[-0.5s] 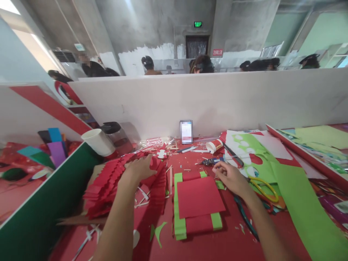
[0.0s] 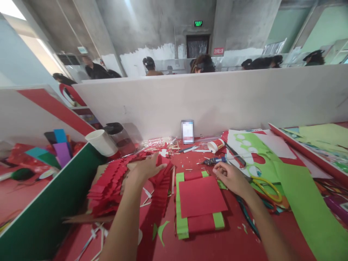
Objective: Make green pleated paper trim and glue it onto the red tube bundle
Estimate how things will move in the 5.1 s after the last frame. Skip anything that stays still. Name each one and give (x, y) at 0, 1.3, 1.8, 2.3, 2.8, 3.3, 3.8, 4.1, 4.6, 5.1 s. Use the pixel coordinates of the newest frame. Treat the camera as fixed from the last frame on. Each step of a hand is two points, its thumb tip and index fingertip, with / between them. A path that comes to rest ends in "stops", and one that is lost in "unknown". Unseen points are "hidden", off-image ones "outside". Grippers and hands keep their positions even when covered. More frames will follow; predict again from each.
pale pink pen: (173, 179) hidden (209, 155) (202, 175) (200, 179) (196, 185) (196, 191) stops
right hand: (214, 171)/(215, 173) (212, 170)/(209, 165) (203, 154)/(197, 153) (194, 175)/(199, 179) (190, 178)/(188, 181) (186, 184)/(187, 186) (187, 189)/(188, 190) stops

